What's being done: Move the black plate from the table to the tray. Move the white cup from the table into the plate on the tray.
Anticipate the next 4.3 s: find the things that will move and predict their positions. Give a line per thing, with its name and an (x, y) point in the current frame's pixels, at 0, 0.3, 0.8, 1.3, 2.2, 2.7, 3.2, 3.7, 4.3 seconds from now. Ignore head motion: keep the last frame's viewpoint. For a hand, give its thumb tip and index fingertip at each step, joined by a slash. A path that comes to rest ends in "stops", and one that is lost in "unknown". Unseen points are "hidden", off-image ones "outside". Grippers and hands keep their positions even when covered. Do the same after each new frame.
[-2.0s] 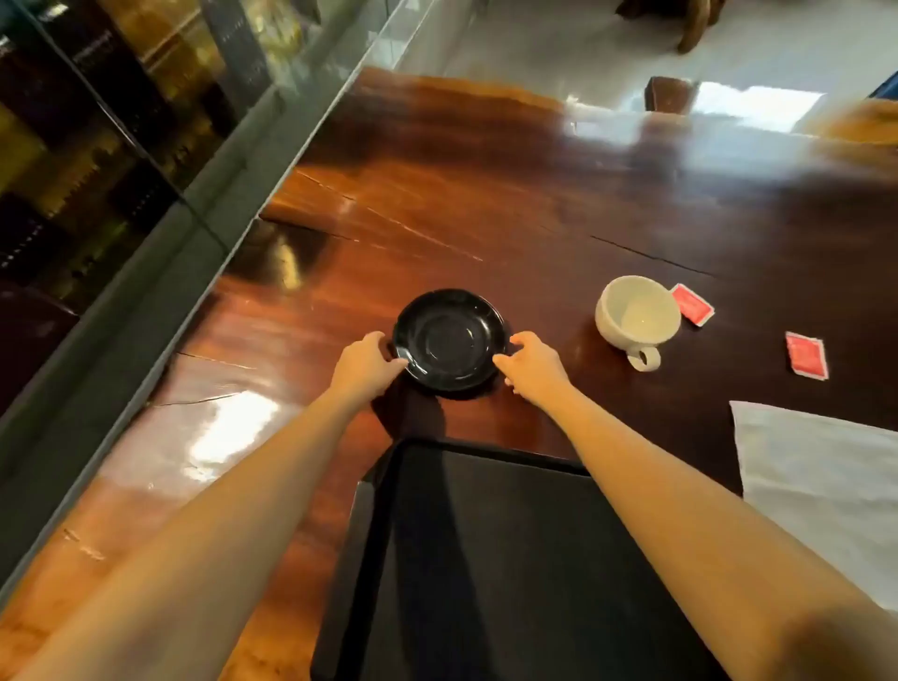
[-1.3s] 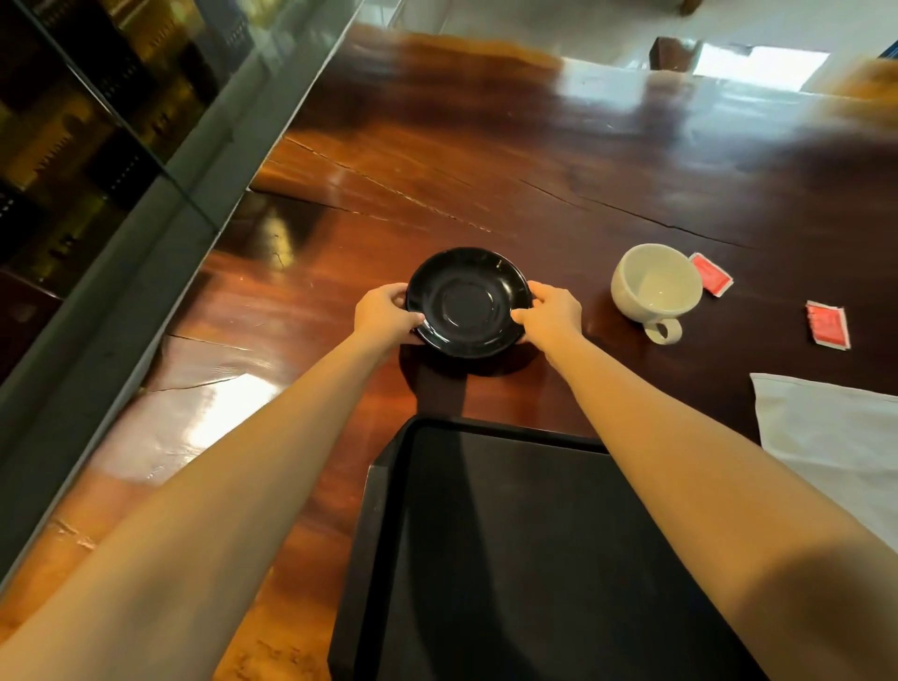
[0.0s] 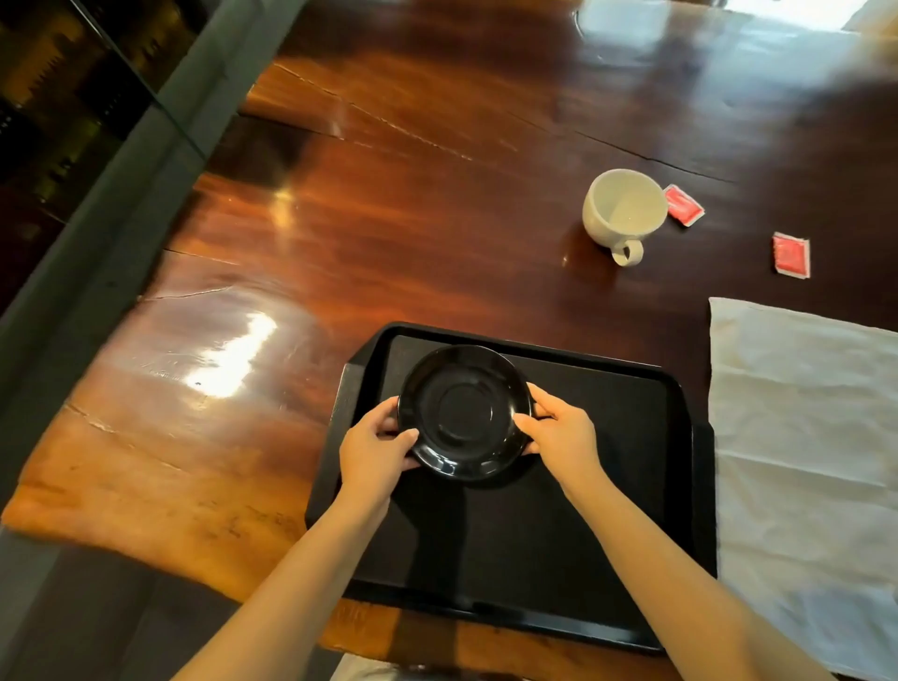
white cup: (624, 211) (624, 211) (624, 211) (624, 211) (624, 207) (628, 209) (636, 175) (591, 172) (464, 386)
left hand: (411, 431)/(400, 393) (415, 436)/(406, 398) (415, 412)/(403, 388) (531, 317)/(521, 297) (586, 236)/(603, 184) (590, 241)/(612, 183) (611, 224)/(606, 146) (586, 253)/(532, 123) (477, 441)/(437, 367)
right hand: (519, 421)/(523, 378) (519, 423)/(524, 380) (533, 415)/(544, 383) (655, 340)/(658, 328) (637, 259)/(642, 248) (621, 253)/(614, 261) (648, 230)/(635, 234) (646, 229)/(630, 223) (520, 407)/(508, 395)

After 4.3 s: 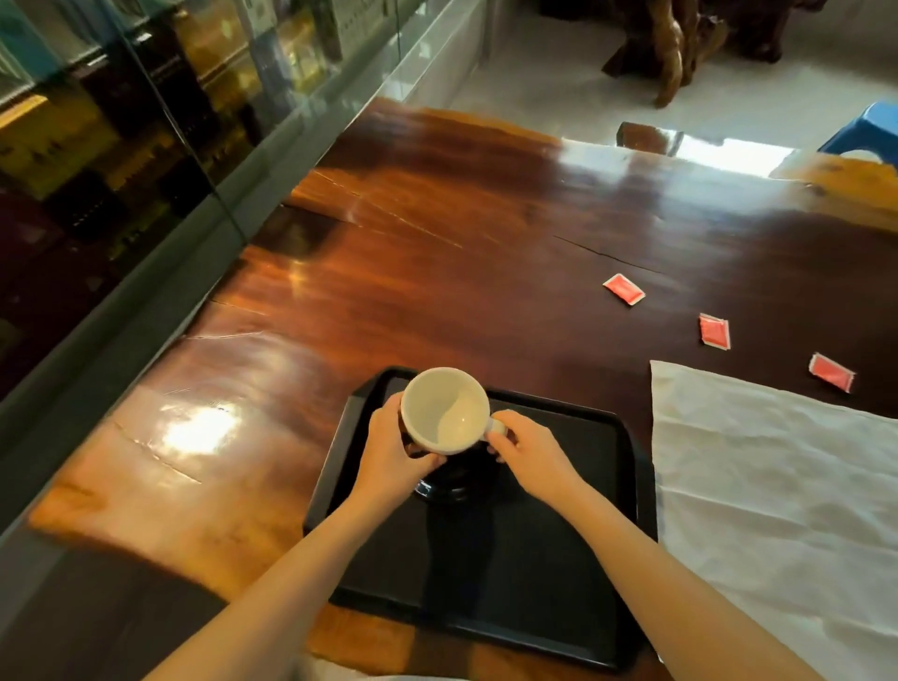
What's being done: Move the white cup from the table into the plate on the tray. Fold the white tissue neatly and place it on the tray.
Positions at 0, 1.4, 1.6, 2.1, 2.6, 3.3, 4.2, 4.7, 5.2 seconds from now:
white cup: (445, 410) (441, 443) stops
white cloth tissue: (793, 513) (793, 513) (793, 513) (793, 513) (767, 532) (811, 549) (819, 555) (800, 561) (784, 554)
red sachet: (832, 372) (832, 372) (832, 372) (832, 372) (832, 372) (847, 375) outside outside outside
left hand: (453, 455)/(424, 394) (449, 373)/(454, 348) (562, 387)/(560, 369) (754, 504)/(737, 480) (756, 530)/(755, 482) (817, 500)/(820, 478) (803, 535)/(786, 487) (819, 503)/(792, 455) (813, 489)/(797, 446)
right hand: (489, 430)/(480, 422) (552, 454)/(554, 439) (638, 460)/(635, 448) (846, 540)/(833, 529) (820, 527)/(821, 486) outside outside outside outside

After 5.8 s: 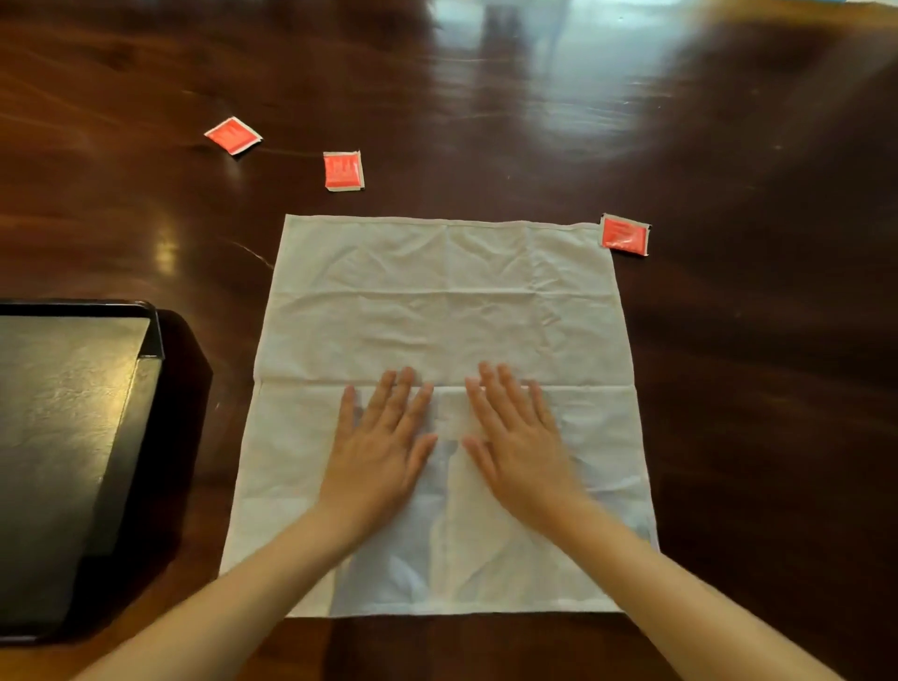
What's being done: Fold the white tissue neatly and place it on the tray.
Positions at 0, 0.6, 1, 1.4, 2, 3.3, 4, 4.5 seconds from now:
white cloth tissue: (446, 390) (445, 398) (446, 399) (444, 368) (443, 307) (433, 301) stops
left hand: (429, 428)/(420, 378) (325, 618)/(340, 533) (278, 597)/(316, 560) (245, 476)/(271, 456) (267, 228)/(278, 231) (318, 236)/(301, 203) (371, 284)/(357, 248) (344, 287)/(318, 245)
right hand: (467, 424)/(477, 377) (522, 575)/(520, 503) (526, 615)/(530, 544) (594, 492)/(591, 496) (626, 224)/(618, 247) (474, 242)/(489, 207) (408, 298)/(424, 259) (556, 305)/(577, 265)

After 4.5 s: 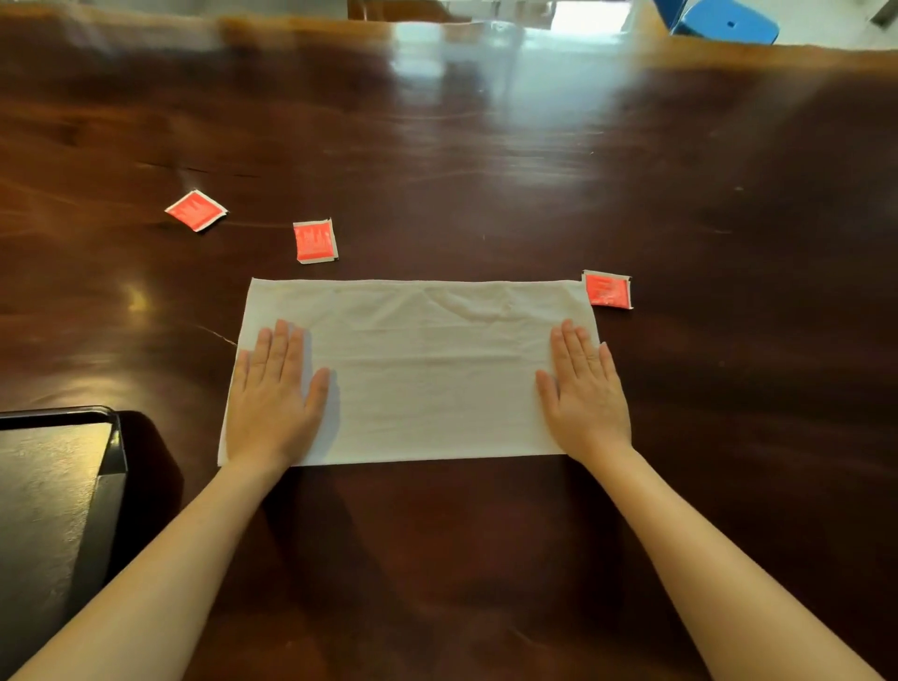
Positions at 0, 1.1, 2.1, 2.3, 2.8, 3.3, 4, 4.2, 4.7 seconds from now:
white cloth tissue: (418, 371) (432, 356) (430, 371) (429, 382) (426, 416) stops
left hand: (323, 370)/(293, 324) (209, 420)/(222, 416) (228, 300)/(231, 297) (237, 330)/(232, 327) (209, 467)/(221, 451) (209, 447)/(234, 428) (320, 400)/(271, 359) (319, 400)/(270, 358) (418, 432)/(403, 371)
right hand: (543, 372)/(560, 325) (621, 393)/(608, 384) (591, 276)/(587, 276) (600, 301)/(597, 293) (600, 436)/(593, 428) (577, 427)/(567, 396) (485, 409)/(494, 358) (542, 405)/(558, 355) (596, 410)/(633, 379)

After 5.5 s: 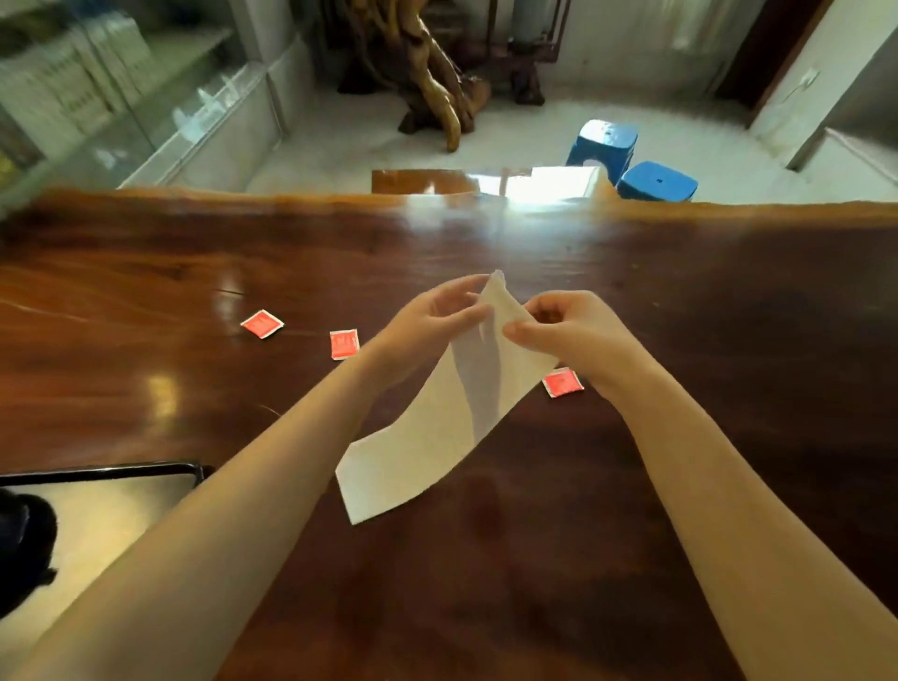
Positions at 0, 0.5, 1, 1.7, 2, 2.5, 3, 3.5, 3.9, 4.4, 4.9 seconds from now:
white cloth tissue: (449, 407) (482, 288) (444, 253) (426, 496) (428, 524) (431, 466) (433, 454) (432, 450) (429, 441) stops
left hand: (491, 308)/(501, 284) (469, 153)/(470, 149) (430, 104)/(424, 103) (409, 602)/(411, 590) (404, 654)/(409, 644) (406, 424)/(405, 422) (404, 387)/(406, 377) (409, 386)/(413, 376) (433, 469)/(414, 436) (436, 474)/(408, 438) (409, 431)/(385, 412)
right hand: (505, 326)/(506, 331) (534, 167)/(535, 174) (492, 107)/(491, 108) (478, 595)/(469, 581) (469, 651)/(461, 638) (459, 421)/(453, 411) (452, 390)/(446, 388) (457, 387)/(453, 382) (426, 426)/(417, 400) (433, 404)/(430, 374) (461, 437)/(474, 427)

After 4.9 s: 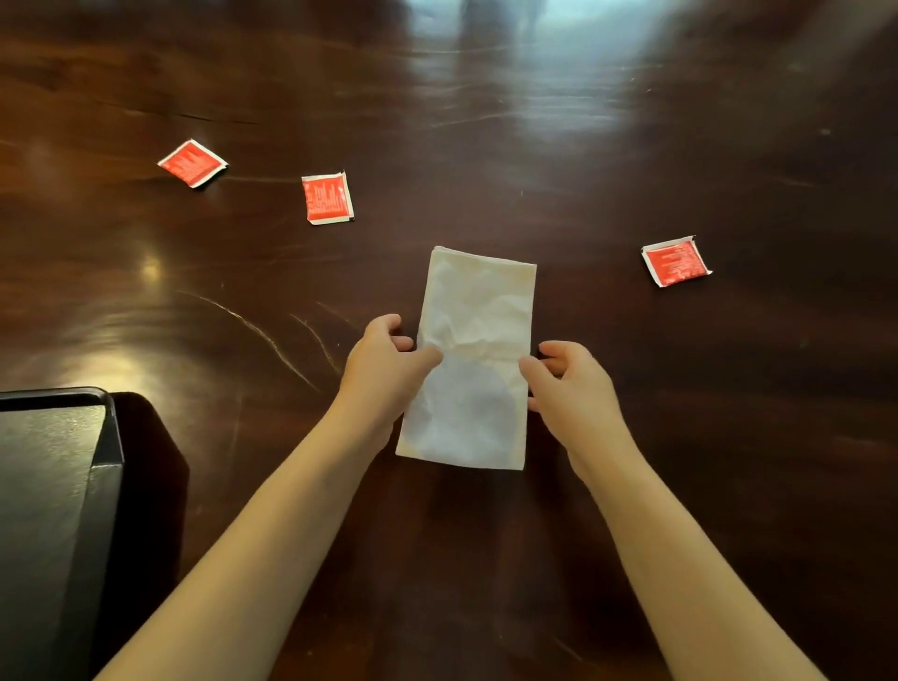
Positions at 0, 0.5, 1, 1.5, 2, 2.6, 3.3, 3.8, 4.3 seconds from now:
white cloth tissue: (471, 359) (484, 363) (494, 364) (484, 338) (450, 327) (455, 352) (458, 344) (460, 331) (463, 351)
left hand: (439, 344)/(398, 311) (439, 338)/(441, 336) (463, 343)/(442, 289) (460, 342)/(449, 260) (444, 300)/(433, 288) (441, 364)/(398, 326) (419, 381)/(408, 347) (441, 319)/(430, 278) (444, 341)/(422, 289)
right hand: (521, 352)/(537, 334) (532, 350)/(531, 340) (546, 320)/(550, 297) (534, 336)/(536, 268) (507, 332)/(495, 271) (488, 337)/(511, 295) (505, 379)/(479, 355) (468, 317)/(468, 267) (486, 337)/(483, 284)

